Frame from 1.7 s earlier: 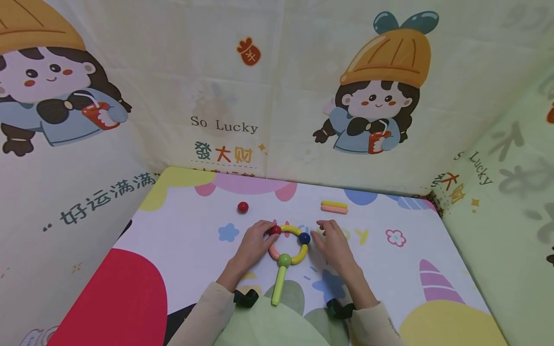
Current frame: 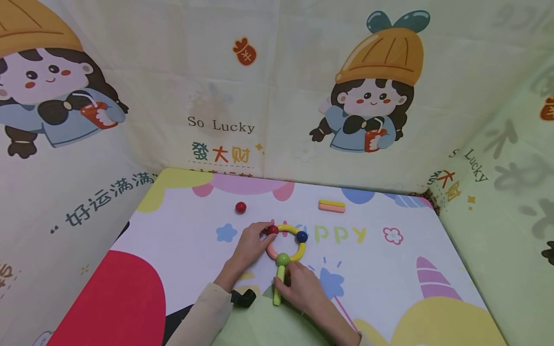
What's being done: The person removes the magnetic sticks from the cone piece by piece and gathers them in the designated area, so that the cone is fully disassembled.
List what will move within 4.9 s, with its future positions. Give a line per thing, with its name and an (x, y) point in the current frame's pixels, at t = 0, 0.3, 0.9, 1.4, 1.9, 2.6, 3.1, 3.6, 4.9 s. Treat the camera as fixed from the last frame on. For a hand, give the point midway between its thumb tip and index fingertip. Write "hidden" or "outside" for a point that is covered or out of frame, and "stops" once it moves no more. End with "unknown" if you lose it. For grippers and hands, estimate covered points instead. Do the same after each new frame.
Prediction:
light green straight magnetic stick: (279, 285) (284, 284) (301, 266) (302, 253) (301, 252) (300, 251) (301, 251) (302, 251) (316, 236)
yellow curved magnetic stick: (299, 253) (298, 248) (286, 237) (277, 235) stops
yellow curved magnetic stick: (288, 229) (281, 227) (260, 230) (251, 240) stops
dark blue magnetic ball: (301, 236) (296, 231) (274, 225) (261, 230) stops
red magnetic ball: (273, 231) (266, 231) (253, 246) (253, 259) (254, 259) hidden hidden hidden hidden
pink curved magnetic stick: (271, 251) (269, 253) (269, 259) (272, 263) (275, 261) (275, 261) hidden hidden hidden
light green magnetic ball: (283, 259) (284, 258) (285, 253) (284, 249) stops
left hand: (274, 231) (269, 233) (258, 247) (258, 262) (259, 259) (281, 250) (285, 250) stops
right hand: (279, 284) (283, 282) (297, 268) (299, 257) (298, 256) (292, 255) (291, 254) (293, 254) (317, 240)

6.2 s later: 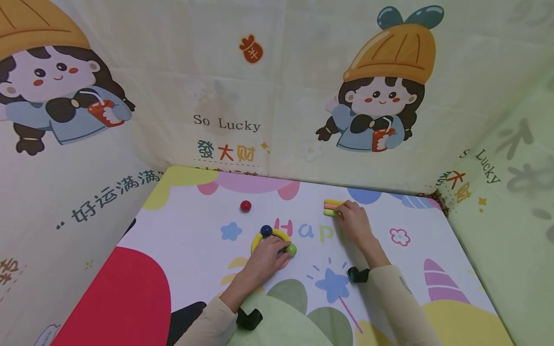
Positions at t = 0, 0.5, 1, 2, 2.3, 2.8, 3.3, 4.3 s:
light green magnetic ball: (292, 249) (291, 249) (291, 248) (291, 249) (291, 250) (290, 250) (294, 262) (282, 286)
left hand: (291, 252) (291, 252) (290, 252) (291, 254) (292, 255) (292, 255) (295, 266) (283, 292)
right hand: (337, 215) (338, 213) (334, 213) (296, 235) (287, 240) (285, 241) (285, 241) (291, 236)

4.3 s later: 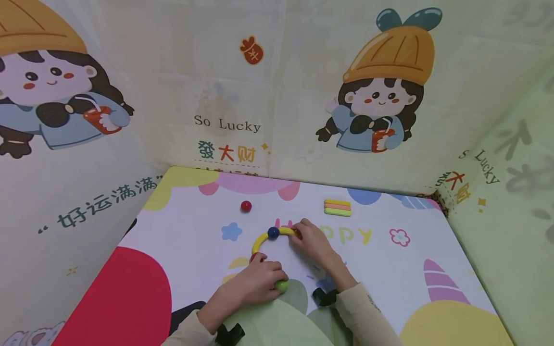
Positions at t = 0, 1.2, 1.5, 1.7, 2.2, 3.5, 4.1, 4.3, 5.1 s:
yellow curved magnetic stick: (289, 232) (294, 235) (294, 235) (293, 235) (293, 235) (297, 235) (316, 227) (326, 224) (349, 223)
yellow curved magnetic stick: (259, 240) (265, 240) hidden hidden hidden (271, 237) stops
light green magnetic ball: (281, 285) (264, 297) stops
left hand: (283, 291) (279, 279) (282, 252) (281, 240) stops
right hand: (291, 236) (294, 238) (290, 237) (287, 237) (285, 237) (295, 238) (315, 229) (325, 226) (350, 226)

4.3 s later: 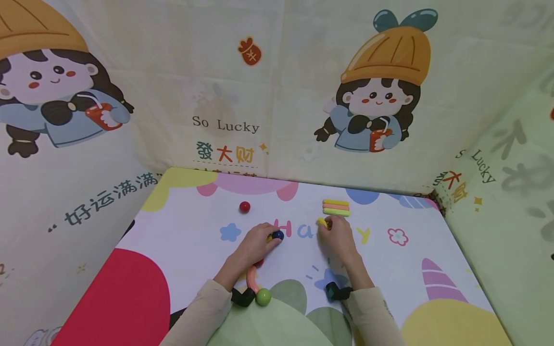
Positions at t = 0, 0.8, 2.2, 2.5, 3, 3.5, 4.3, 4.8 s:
yellow curved magnetic stick: (325, 224) (347, 223) hidden (350, 227) stops
right hand: (323, 226) (349, 225) (333, 222) (316, 226) (290, 237) (278, 240) stops

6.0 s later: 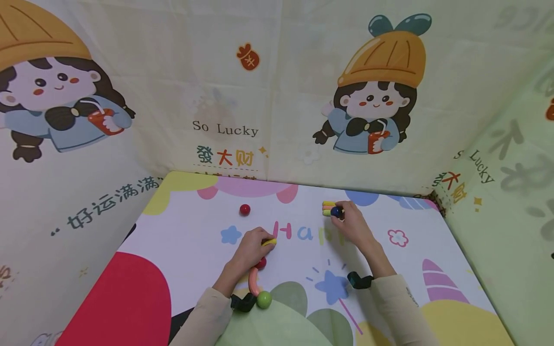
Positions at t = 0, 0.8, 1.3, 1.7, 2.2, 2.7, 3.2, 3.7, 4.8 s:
yellow curved magnetic stick: (267, 242) (266, 243) (267, 243) (267, 243) (267, 243) (267, 243) (266, 245) (266, 246) (287, 248)
dark blue magnetic ball: (337, 211) (361, 210) stops
red magnetic ball: (261, 262) (261, 262) (261, 262) (261, 262) (261, 262) (261, 262) (261, 262) (259, 262) (272, 256)
light green magnetic ball: (264, 300) (264, 300) (264, 300) (264, 300) (264, 300) (264, 300) (264, 300) (264, 300) (258, 289)
left hand: (274, 244) (274, 244) (274, 245) (274, 246) (274, 245) (274, 245) (267, 248) (263, 263) (275, 259)
right hand: (336, 213) (362, 210) (362, 213) (362, 213) (362, 214) (364, 211) (357, 210) (341, 215) (295, 241)

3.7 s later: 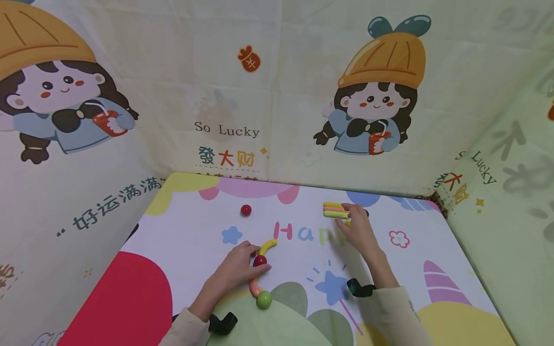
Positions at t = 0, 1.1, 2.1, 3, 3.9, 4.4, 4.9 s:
yellow curved magnetic stick: (267, 246) (287, 248) (288, 253) (289, 253) (295, 249) (296, 249) (311, 234)
red magnetic ball: (260, 261) (273, 255) stops
light green magnetic ball: (264, 300) (259, 289) stops
left hand: (263, 263) (276, 258) stops
right hand: (341, 215) (295, 241) (282, 258) (283, 258) (291, 253) (294, 253) (310, 237)

